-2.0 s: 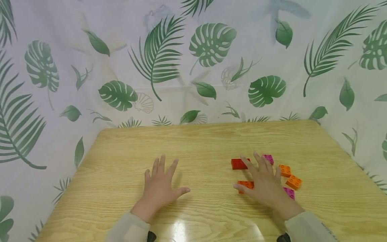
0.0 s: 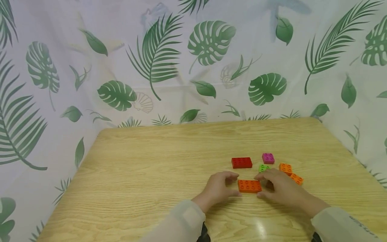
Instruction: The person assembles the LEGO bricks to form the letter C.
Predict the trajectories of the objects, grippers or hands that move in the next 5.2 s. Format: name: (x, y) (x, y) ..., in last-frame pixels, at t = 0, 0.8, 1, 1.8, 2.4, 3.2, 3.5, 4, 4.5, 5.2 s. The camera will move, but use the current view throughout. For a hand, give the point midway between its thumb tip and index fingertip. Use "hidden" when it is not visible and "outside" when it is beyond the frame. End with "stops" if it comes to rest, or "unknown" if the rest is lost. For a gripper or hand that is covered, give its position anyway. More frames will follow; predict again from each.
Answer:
long orange LEGO brick: (249, 186) (250, 187) (248, 185) (221, 184) (208, 189) stops
left hand: (243, 179) (244, 181) (242, 179) (218, 179) (207, 183) stops
right hand: (256, 181) (256, 181) (253, 181) (230, 179) (219, 183) (218, 184) (223, 179) (241, 175) (263, 177) (283, 183)

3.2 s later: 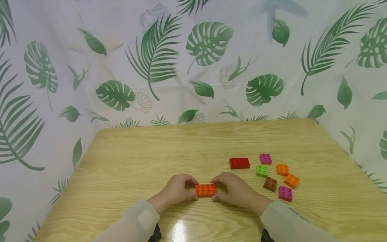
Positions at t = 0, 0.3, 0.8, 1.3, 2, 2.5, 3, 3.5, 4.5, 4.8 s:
square magenta LEGO brick: (285, 194) (285, 194) (285, 194) (285, 194) (285, 194) (286, 193) (286, 190) (273, 188) (228, 188) (222, 188)
right hand: (216, 184) (221, 179) (239, 175) (260, 177) (280, 183) (283, 187) (283, 186) (270, 183) (230, 183) (224, 183)

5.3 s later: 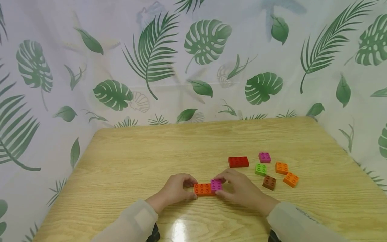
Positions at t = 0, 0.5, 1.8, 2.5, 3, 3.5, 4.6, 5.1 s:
square brown LEGO brick: (270, 182) (270, 182) (270, 182) (270, 182) (270, 182) (270, 183) (233, 175) (217, 173)
right hand: (218, 181) (218, 181) (249, 174) (268, 173) (270, 176) (271, 177) (237, 171) (224, 170)

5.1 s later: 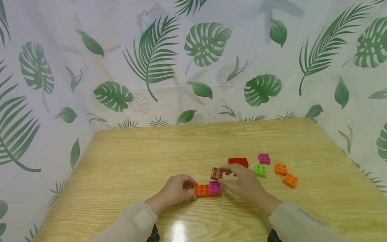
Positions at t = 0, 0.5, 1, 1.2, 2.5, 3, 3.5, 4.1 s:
square brown LEGO brick: (217, 173) (203, 180) (197, 185) (195, 186) stops
right hand: (223, 171) (209, 176) (204, 181) (203, 181) (201, 183) (201, 183) (201, 182) (216, 176)

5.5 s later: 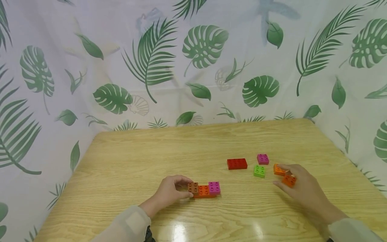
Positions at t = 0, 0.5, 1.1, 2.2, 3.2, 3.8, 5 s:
square orange LEGO brick: (289, 180) (289, 180) (290, 180) (262, 175) (218, 174) (200, 180) (193, 185)
right hand: (274, 170) (281, 172) (285, 175) (261, 171) (220, 171) (204, 177) (198, 181)

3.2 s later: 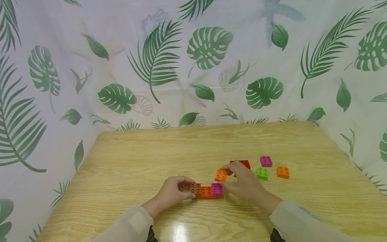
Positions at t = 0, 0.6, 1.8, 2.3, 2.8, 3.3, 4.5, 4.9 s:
square orange LEGO brick: (221, 175) (203, 181) (196, 186) stops
right hand: (223, 172) (207, 178) (201, 182) (201, 182) (202, 181) (206, 179) (254, 170) (266, 167)

